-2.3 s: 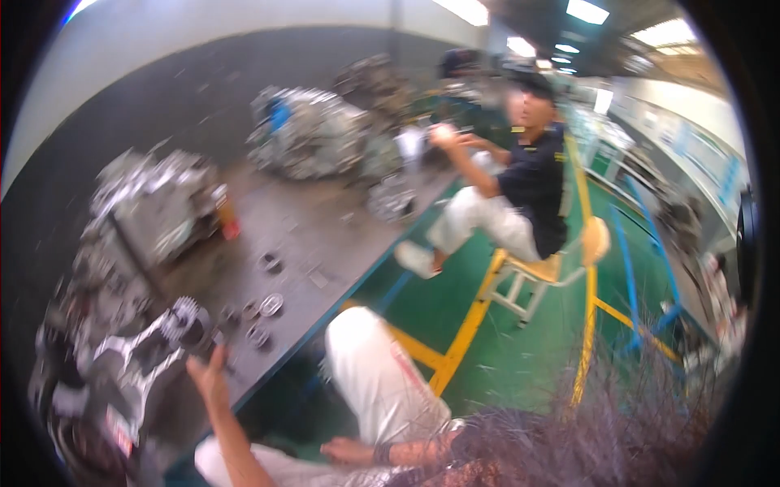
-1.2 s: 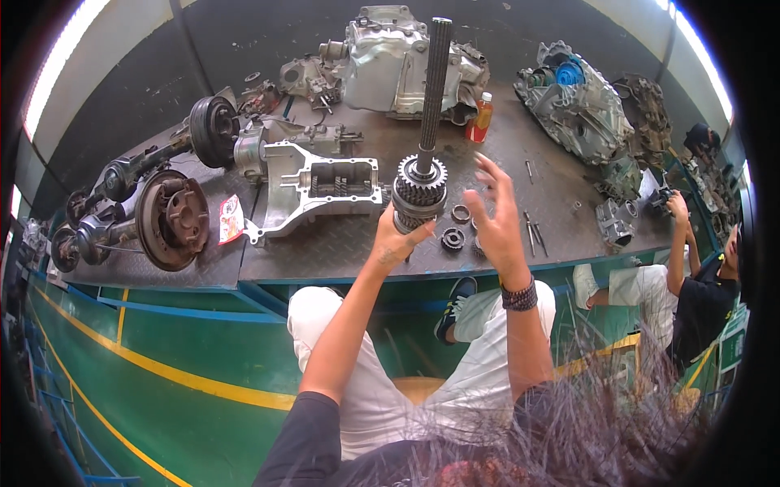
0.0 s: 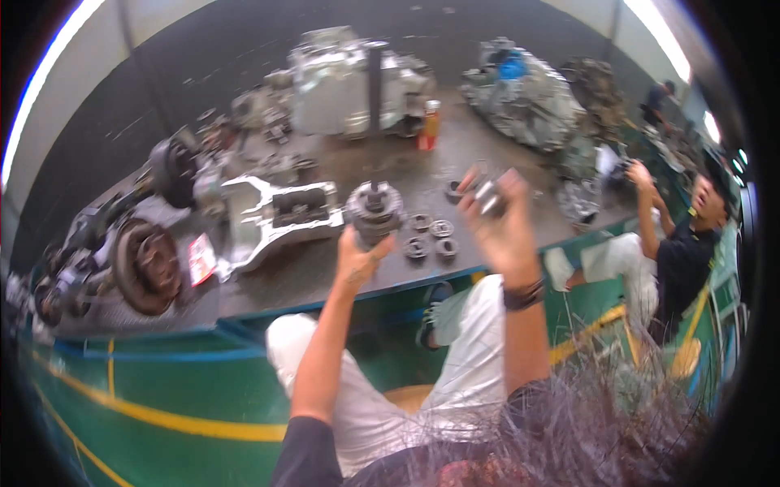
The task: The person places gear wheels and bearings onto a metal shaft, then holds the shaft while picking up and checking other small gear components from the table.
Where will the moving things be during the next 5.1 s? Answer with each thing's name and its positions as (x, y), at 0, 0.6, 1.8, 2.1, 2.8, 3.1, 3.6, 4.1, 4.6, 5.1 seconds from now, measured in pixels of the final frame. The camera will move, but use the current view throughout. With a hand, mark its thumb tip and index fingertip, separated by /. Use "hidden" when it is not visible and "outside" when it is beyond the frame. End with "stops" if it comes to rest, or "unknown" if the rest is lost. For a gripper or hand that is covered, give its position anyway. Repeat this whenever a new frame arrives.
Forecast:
long splined metal shaft: (374, 177) (322, 189) (328, 186) (331, 185) (331, 178) (344, 182) (334, 182) (329, 181) (337, 187) (344, 186)
small toothed gear wheel: (486, 195) (386, 386) hidden hidden (388, 385) (377, 393) (380, 383) (379, 387) stops
left hand: (384, 242)/(374, 228) (365, 242)/(360, 222) (367, 239)/(361, 220) (368, 238)/(361, 220) (369, 240)/(365, 232) (373, 241)/(364, 227) (370, 241)/(363, 222) (365, 237)/(358, 219) (372, 243)/(363, 221) (373, 243)/(365, 223)
right hand: (500, 181)/(471, 181) (374, 387)/(373, 379) (370, 376)/(370, 384) (371, 377)/(370, 383) (379, 394)/(380, 375) (374, 387)/(367, 389) (375, 373)/(372, 379) stops

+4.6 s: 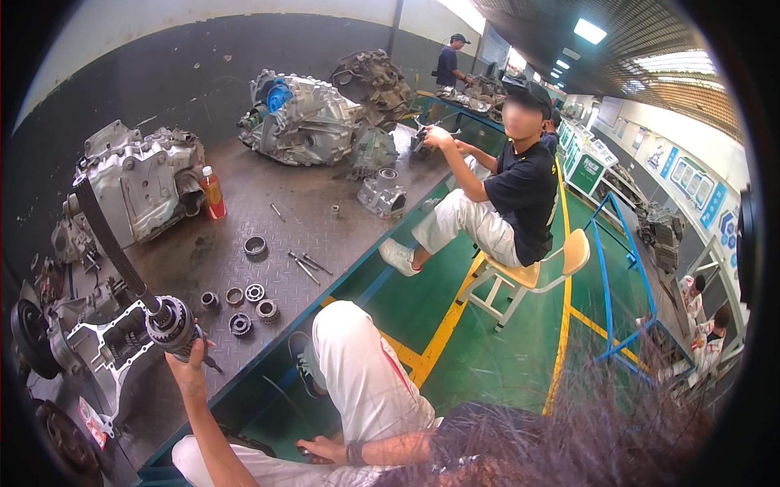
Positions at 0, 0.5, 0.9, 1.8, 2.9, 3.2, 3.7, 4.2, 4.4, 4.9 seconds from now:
long splined metal shaft: (147, 298) (153, 294) (153, 293) (167, 277) (173, 276) (180, 279) (170, 277) (164, 266) (166, 284) (163, 283)
small toothed gear wheel: (312, 455) (311, 457) (309, 453) (310, 431) (228, 344) stops
small steel sleeve: hidden hidden hidden hidden (179, 294) (150, 270) (188, 92) (185, 276) (145, 178) (273, 310)
short metal spacer ring: hidden hidden hidden hidden hidden hidden (177, 293) (157, 287) (109, 186) (252, 298)
left hand: (200, 338)/(186, 319) (201, 338)/(188, 320) (201, 335)/(188, 320) (217, 333)/(206, 324) (212, 335)/(189, 311) (213, 332)/(189, 308) (208, 331)/(191, 314) (209, 330)/(188, 307) (208, 335)/(189, 317) (205, 335)/(186, 315)
right hand: (295, 441)/(299, 449) (296, 444)/(299, 451) (297, 443)/(301, 452) (309, 425)/(300, 420) (186, 314)/(178, 265) (148, 285)/(144, 237) (156, 99)/(140, 103) (160, 304)/(163, 278) (107, 210)/(123, 192) (251, 314)/(251, 297)

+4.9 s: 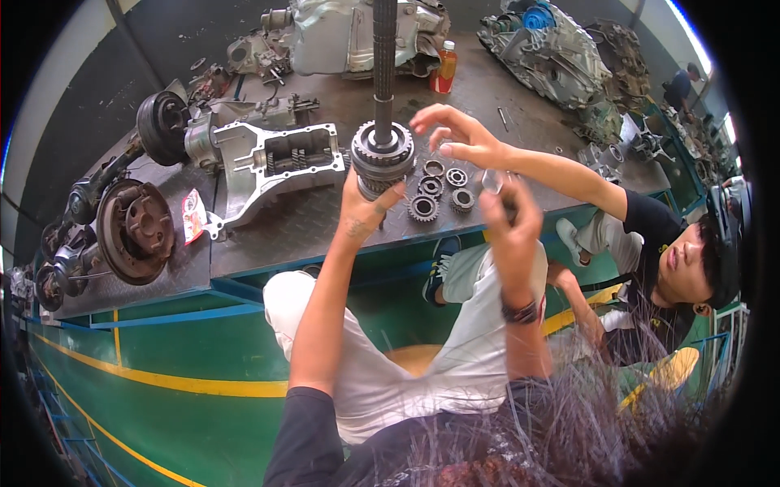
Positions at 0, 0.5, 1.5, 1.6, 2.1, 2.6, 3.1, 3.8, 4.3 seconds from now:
long splined metal shaft: (384, 116) (381, 116) (387, 95) (384, 98) (374, 108) (373, 106) (364, 111) (384, 110) (380, 114)
small steel sleeve: (507, 207) (489, 200) stops
short metal spacer ring: (492, 183) (476, 208) (440, 258) (442, 254) (439, 254) (439, 251) (438, 249) hidden hidden
right hand: (484, 197)/(488, 180) (485, 210)/(501, 202) (434, 272)/(426, 244) (435, 269)/(427, 241) (433, 268)/(425, 244) (434, 261)/(426, 240) (433, 257)/(424, 237) (412, 146)/(415, 111) (403, 174)/(402, 142)

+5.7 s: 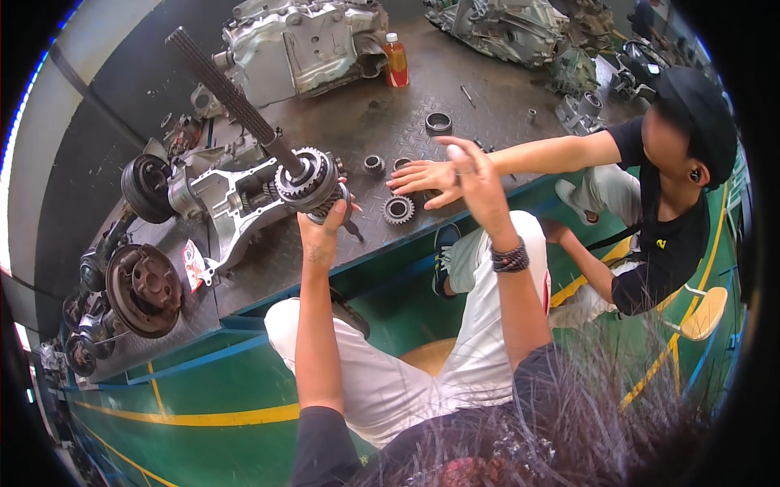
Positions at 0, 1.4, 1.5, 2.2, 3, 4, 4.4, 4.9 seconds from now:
long splined metal shaft: (282, 152) (284, 154) (284, 153) (273, 126) (293, 143) (317, 153) (306, 147) (306, 144)
short metal spacer ring: hidden hidden hidden hidden hidden (446, 187) (459, 171) (457, 170)
right hand: (453, 151)/(442, 138) (429, 202)/(439, 176) (429, 202)/(439, 177) (429, 198)/(437, 177) (430, 198)/(438, 177) (300, 141)/(252, 91) (472, 158)/(443, 161) (469, 165)/(450, 160)

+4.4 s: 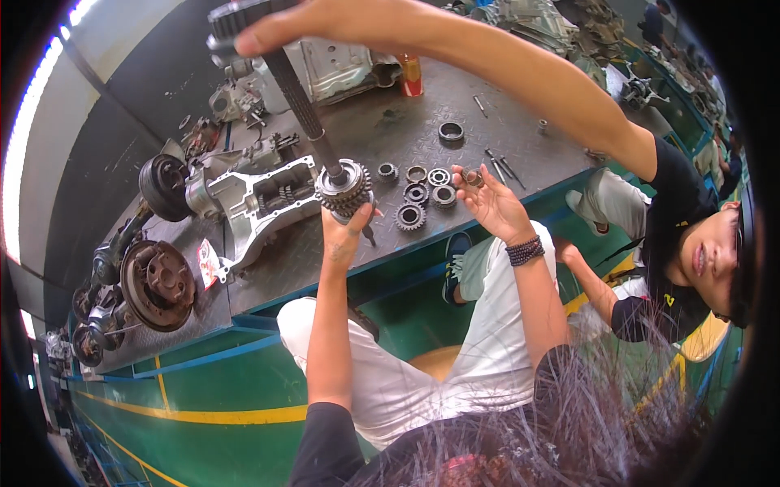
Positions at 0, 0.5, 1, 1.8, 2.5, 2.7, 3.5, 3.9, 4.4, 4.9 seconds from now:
long splined metal shaft: (324, 151) (325, 148) (332, 148) (332, 149) (346, 157) (353, 146) (366, 134) (360, 133) (360, 144) (328, 158)
short metal spacer ring: (472, 179) (470, 178) (469, 184) (480, 195) (479, 196) (479, 196) hidden hidden hidden hidden
large toothed gear wheel: (344, 185) (343, 182) (347, 182) (347, 183) (351, 181) (359, 175) (368, 171) (360, 174) (314, 83) outside
left hand: (369, 204)/(362, 181) (367, 201)/(361, 180) (372, 201)/(364, 180) (369, 201)/(359, 177) (377, 201)/(334, 165) (381, 201)/(336, 164) (392, 197)/(343, 158) (386, 198)/(340, 159) (383, 195)/(335, 160) (370, 202)/(332, 165)
right hand: (485, 167)/(457, 169) (482, 173)/(464, 168) (476, 175)/(461, 184) (481, 181)/(470, 181) (477, 181)/(466, 183) (474, 177)/(463, 180) (427, 192)/(418, 183) (355, 203)/(360, 156) (304, 119)/(312, 79) outside

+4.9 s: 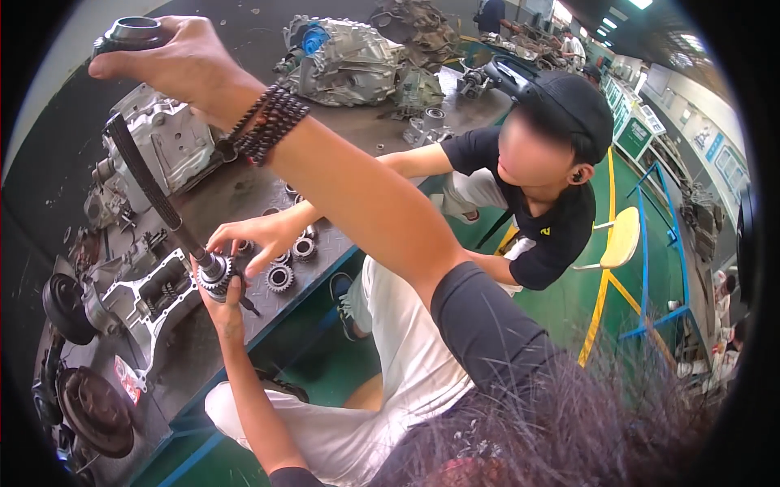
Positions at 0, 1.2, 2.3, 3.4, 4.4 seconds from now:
long splined metal shaft: (193, 246) (203, 237) (206, 228) (204, 235) (193, 236)
large toothed gear wheel: (132, 39) (281, 210) hidden hidden hidden
right hand: (100, 84)/(120, 61) (243, 269)/(215, 248) (220, 272)/(215, 246) (210, 258)/(200, 231) (336, 388)/(332, 396)

